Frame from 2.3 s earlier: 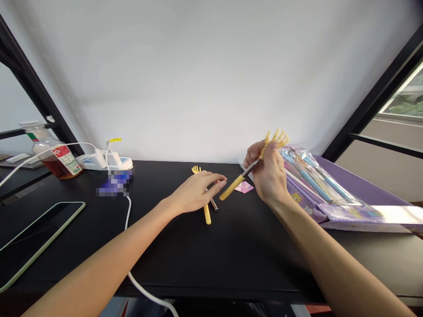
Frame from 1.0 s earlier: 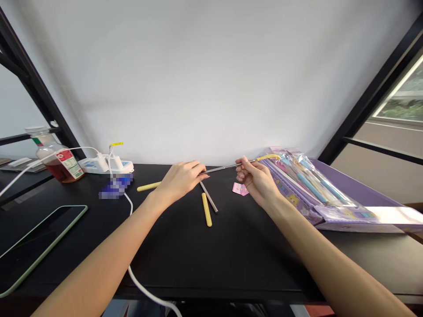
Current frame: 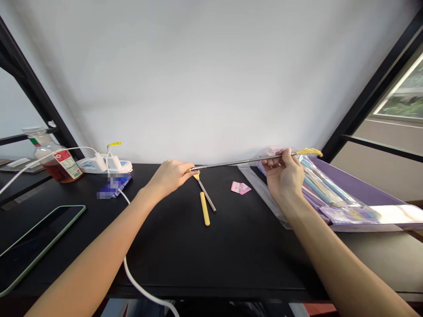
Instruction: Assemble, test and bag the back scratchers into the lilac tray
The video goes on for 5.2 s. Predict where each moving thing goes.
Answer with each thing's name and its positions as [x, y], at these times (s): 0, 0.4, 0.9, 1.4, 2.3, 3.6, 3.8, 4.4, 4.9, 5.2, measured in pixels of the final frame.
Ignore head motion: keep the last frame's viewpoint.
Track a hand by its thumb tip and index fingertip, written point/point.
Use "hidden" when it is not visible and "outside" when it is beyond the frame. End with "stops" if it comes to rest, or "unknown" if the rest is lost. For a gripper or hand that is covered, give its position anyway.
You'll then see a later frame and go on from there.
yellow telescopic back scratcher: [238, 162] [233, 163] [235, 160] [218, 160] [223, 163] [206, 168] [225, 162] [217, 166] [223, 167] [225, 160]
left hand: [198, 172]/[193, 176] [195, 171]/[192, 176] [198, 169]/[190, 176] [199, 166]/[199, 166] [195, 167]/[195, 171] [203, 171]/[200, 170] [194, 170]/[190, 174] [203, 171]/[203, 168] [205, 172]/[204, 173] [192, 167]/[194, 166]
right hand: [287, 142]/[277, 157] [285, 140]/[274, 156] [287, 140]/[278, 155] [289, 140]/[280, 153] [325, 136]/[304, 151] [261, 151]/[263, 162] [280, 145]/[278, 158] [242, 163]/[244, 163] [249, 158]/[253, 164] [288, 142]/[282, 156]

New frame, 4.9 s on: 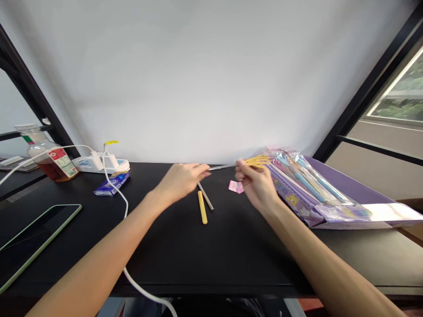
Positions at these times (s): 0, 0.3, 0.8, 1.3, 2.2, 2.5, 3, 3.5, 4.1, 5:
yellow telescopic back scratcher: [221, 166] [223, 159] [240, 158] [236, 159] [245, 158] [224, 155] [236, 162] [227, 165] [238, 156] [248, 157]
left hand: [203, 171]/[202, 172] [190, 165]/[193, 165] [185, 164]/[188, 163] [211, 161]/[211, 165] [198, 158]/[197, 151] [215, 165]/[215, 147] [214, 167]/[207, 170] [215, 169]/[213, 167] [181, 156]/[184, 158] [189, 159]/[190, 166]
right hand: [247, 157]/[251, 163] [285, 142]/[280, 155] [338, 139]/[321, 153] [347, 135]/[314, 152] [382, 158]/[367, 162] [335, 138]/[321, 154] [303, 139]/[295, 154] [247, 157]/[247, 169] [301, 143]/[289, 154] [341, 142]/[323, 153]

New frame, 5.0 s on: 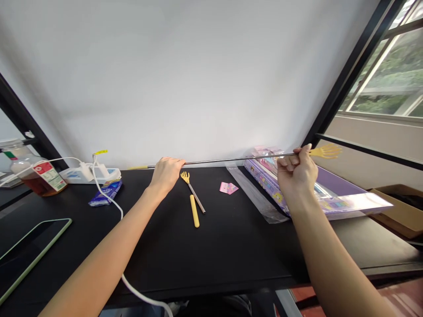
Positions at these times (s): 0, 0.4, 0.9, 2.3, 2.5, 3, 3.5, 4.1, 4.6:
yellow telescopic back scratcher: [235, 159] [214, 162] [209, 166] [199, 173] [200, 173] [200, 170] [188, 163] [225, 178] [230, 177]
clear plastic sleeve bag: [254, 192] [254, 192] [254, 192] [255, 194] [252, 192] [214, 196] [198, 181] [190, 176] [188, 175]
left hand: [179, 164]/[181, 170] [188, 168]/[194, 161] [201, 168]/[197, 171] [189, 178]/[194, 177] [193, 178]/[195, 178] [205, 170]/[209, 173] [192, 161]/[200, 164] [181, 165]/[183, 159] [187, 168]/[180, 162]
right hand: [314, 141]/[300, 153] [276, 143]/[265, 150] [255, 150]/[247, 156] [245, 184]/[244, 178] [246, 180]/[243, 175] [204, 187]/[203, 189] [205, 178]/[207, 179] [237, 175]/[246, 182] [239, 174]/[249, 179]

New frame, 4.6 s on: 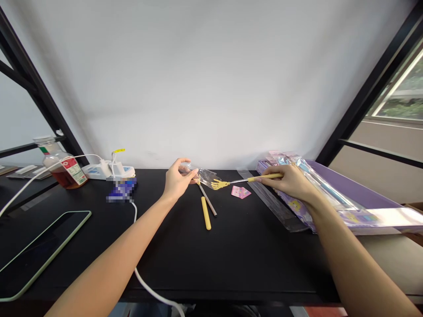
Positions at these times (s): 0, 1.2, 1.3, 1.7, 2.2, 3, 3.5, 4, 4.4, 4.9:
yellow telescopic back scratcher: [243, 180] [200, 174] [202, 173] [195, 170] [203, 177] [206, 180] [223, 211] [239, 245] stops
clear plastic sleeve bag: [202, 176] [193, 165] [200, 170] [195, 168] [202, 176] [205, 178] [224, 210] [241, 246] stops
small pink label card: [237, 191] [237, 191] [237, 191] [237, 191] [237, 191] [237, 191] [237, 191] [238, 191] [237, 191] [229, 189]
left hand: [199, 169]/[193, 163] [209, 172]/[204, 159] [213, 175]/[210, 163] [208, 171]/[204, 161] [214, 178]/[211, 165] [221, 187]/[220, 171] [212, 182]/[211, 170] [229, 206]/[233, 186] [214, 193]/[218, 183] [216, 182]/[215, 175]
right hand: [254, 178]/[263, 184] [226, 201]/[237, 192] [224, 200]/[242, 188] [230, 193]/[235, 181] [227, 197]/[232, 195] [221, 201]/[226, 200] [245, 233]/[248, 225] [237, 192]/[236, 188] [238, 194]/[234, 185] [232, 187]/[234, 184]

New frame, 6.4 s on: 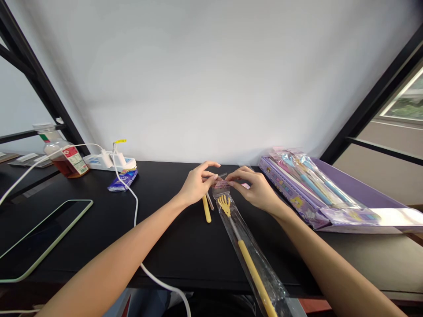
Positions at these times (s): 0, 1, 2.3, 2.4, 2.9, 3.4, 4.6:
yellow telescopic back scratcher: [239, 239] [239, 239] [230, 191] [231, 189] [311, 158] [312, 176] [312, 176]
clear plastic sleeve bag: [241, 239] [242, 240] [229, 189] [231, 188] [309, 152] [311, 173] [311, 173]
small pink label card: [220, 185] [221, 189] [195, 157] [197, 155] [294, 112] [292, 146] [292, 146]
left hand: [221, 176]/[221, 169] [224, 186]/[222, 174] [210, 168]/[197, 146] [212, 166]/[195, 142] [267, 189]/[274, 181] [294, 198]/[297, 198] [204, 176]/[202, 180]
right hand: [231, 181]/[225, 182] [233, 182]/[236, 186] [226, 191]/[229, 197] [229, 189]/[232, 195] [306, 160]/[305, 163] [315, 171]/[322, 164] [225, 190]/[220, 191]

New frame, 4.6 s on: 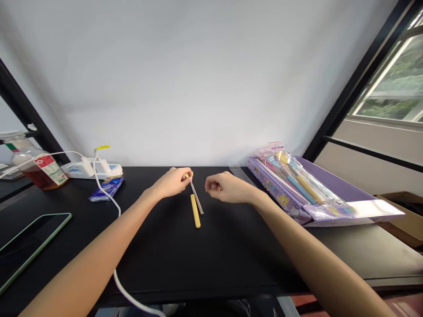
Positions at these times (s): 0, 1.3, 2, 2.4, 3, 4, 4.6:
metal shaft with yellow claw: [194, 192] [241, 169] [250, 173] [242, 174] [236, 175] [223, 178] [216, 180]
yellow scratcher handle: [195, 211] [193, 188] [193, 180] [194, 191] [195, 182] [188, 179] [188, 183]
left hand: [193, 180]/[191, 184] [202, 189]/[203, 187] [202, 182]/[208, 177] [205, 191]/[205, 189] [206, 185]/[205, 182] [195, 180]/[197, 182] [204, 186]/[200, 187]
right hand: [214, 193]/[209, 195] [219, 174]/[224, 175] [226, 176]/[235, 178] [228, 179]/[234, 180] [220, 174]/[221, 175] [231, 180]/[236, 182] [220, 185]/[226, 184]

